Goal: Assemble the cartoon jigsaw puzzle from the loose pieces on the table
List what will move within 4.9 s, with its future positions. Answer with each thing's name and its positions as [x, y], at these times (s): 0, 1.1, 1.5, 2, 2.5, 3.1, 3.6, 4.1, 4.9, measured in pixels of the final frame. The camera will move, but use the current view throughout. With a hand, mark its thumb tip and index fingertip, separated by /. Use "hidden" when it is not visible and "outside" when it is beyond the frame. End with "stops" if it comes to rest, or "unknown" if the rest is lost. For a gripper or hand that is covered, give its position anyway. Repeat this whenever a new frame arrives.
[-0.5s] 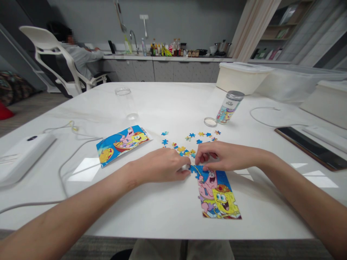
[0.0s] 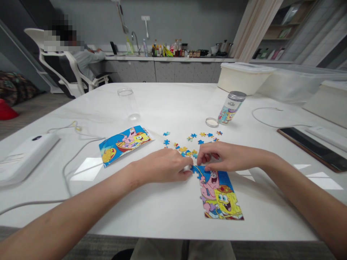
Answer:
left hand: [188, 172]/[189, 170] [183, 169]/[185, 162] [167, 166]/[153, 163] [163, 158]/[151, 164] [170, 162]/[158, 169] [180, 173]/[182, 170] stops
right hand: [205, 169]/[202, 168] [209, 140]/[203, 140] [215, 135]/[208, 137] [212, 138]/[206, 140] [211, 139]/[206, 142] [210, 141]/[205, 144] stops

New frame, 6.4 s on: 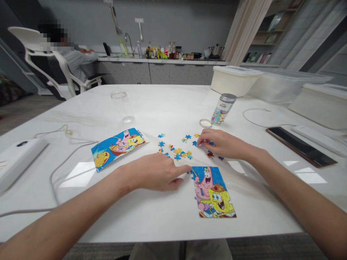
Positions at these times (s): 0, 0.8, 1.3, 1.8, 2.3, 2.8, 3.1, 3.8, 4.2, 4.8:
left hand: [176, 178]/[186, 171] [173, 173]/[175, 171] [172, 172]/[175, 170] [174, 174]/[177, 175] [176, 175]/[182, 176] [176, 175]/[181, 176] [174, 176]/[178, 176] [175, 177]/[175, 178] [179, 184]/[188, 177] [185, 191]/[195, 181]
right hand: [202, 144]/[198, 147] [220, 132]/[213, 134] [198, 144]/[193, 141] [204, 146]/[201, 147] [198, 151]/[194, 149] [197, 144]/[194, 147] [195, 146]/[190, 148] [197, 145]/[190, 147] [200, 145]/[194, 148] [205, 139]/[200, 141]

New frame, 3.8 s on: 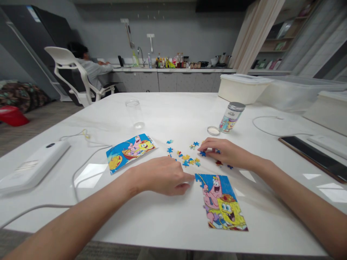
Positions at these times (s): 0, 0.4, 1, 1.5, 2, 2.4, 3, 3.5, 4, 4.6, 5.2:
blue jigsaw piece with dark marking: hidden hidden hidden [213, 153] [213, 153] [213, 153] [213, 155] [204, 165] [202, 172] [201, 175] [201, 175]
left hand: [183, 184]/[184, 184] [188, 191]/[197, 184] [194, 199]/[203, 189] [204, 205]/[211, 189] [213, 211]/[212, 190] [212, 210]/[212, 192] [208, 207]/[210, 197] [197, 166]/[196, 171] [201, 169]/[198, 179] [195, 179]/[194, 182] [190, 180]/[194, 182]
right hand: [206, 153]/[199, 154] [208, 152]/[202, 155] [213, 147]/[209, 149] [223, 144]/[220, 147] [223, 153]/[219, 150] [220, 150]/[214, 151] [213, 157]/[214, 155] [205, 163]/[205, 163] [203, 171]/[202, 169] [203, 172]/[200, 173] [202, 172]/[201, 173]

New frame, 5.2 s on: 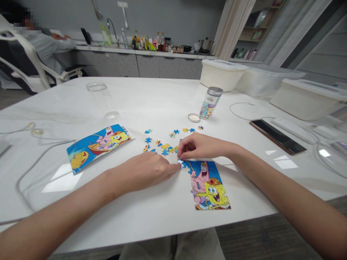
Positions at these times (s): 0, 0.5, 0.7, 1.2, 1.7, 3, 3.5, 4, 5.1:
blue jigsaw piece with dark marking: [181, 163] [180, 163] [181, 163] [182, 164] [182, 163] [157, 139] [159, 136] stops
left hand: [169, 169]/[174, 170] [167, 168]/[175, 171] [164, 168]/[173, 169] [163, 167]/[172, 169] [169, 168]/[173, 168] [158, 142]/[153, 138] [151, 132]/[149, 127] [141, 142]/[138, 146] [152, 154]/[153, 151]
right hand: [181, 160]/[180, 161] [183, 161]/[180, 162] [183, 161]/[179, 161] [183, 160]/[179, 161] [179, 157]/[181, 160] [206, 128]/[201, 130] [198, 127]/[195, 128] [192, 133]/[189, 132] [193, 134]/[189, 133]

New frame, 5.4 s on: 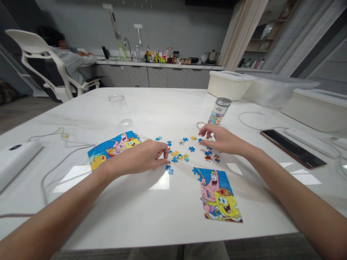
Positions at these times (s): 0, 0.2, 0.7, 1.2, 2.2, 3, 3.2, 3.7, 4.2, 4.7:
blue jigsaw edge piece: [166, 159] [180, 162] [187, 173] [191, 172] stops
left hand: [167, 160]/[164, 161] [176, 162]/[175, 163] [185, 167]/[189, 170] [190, 168]/[194, 172] [188, 172]/[190, 178] [189, 174]/[191, 177] [188, 173]/[191, 177] [185, 173]/[187, 174] [186, 176]/[189, 174] [187, 177]/[188, 175]
right hand: [201, 144]/[199, 140] [201, 165]/[199, 164] [199, 173]/[195, 171] [199, 172]/[195, 170] [198, 172]/[196, 171] [199, 173]/[196, 171] [199, 172]/[195, 170] [198, 169]/[196, 168] [198, 169]/[196, 171] [198, 170]/[196, 172]

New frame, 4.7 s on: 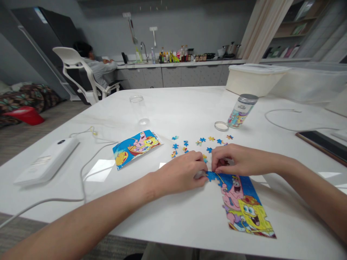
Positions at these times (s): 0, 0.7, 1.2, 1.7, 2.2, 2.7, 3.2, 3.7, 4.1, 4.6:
plain blue jigsaw piece: hidden hidden hidden hidden hidden [185, 172] [180, 163] hidden hidden hidden
left hand: [205, 179]/[207, 176] [205, 179]/[206, 177] [205, 177]/[206, 175] [205, 177]/[206, 176] [206, 180]/[207, 174] [191, 159]/[183, 159] [183, 157]/[173, 154] [185, 156]/[175, 157] [189, 174]/[170, 178] [194, 177]/[174, 181]
right hand: [218, 172]/[216, 174] [217, 172]/[215, 174] [218, 171]/[216, 174] [218, 175]/[215, 174] [217, 173]/[213, 172] [223, 144]/[219, 145] [229, 140]/[227, 142] [223, 145]/[223, 145] [225, 144]/[221, 145] [224, 141]/[218, 142]

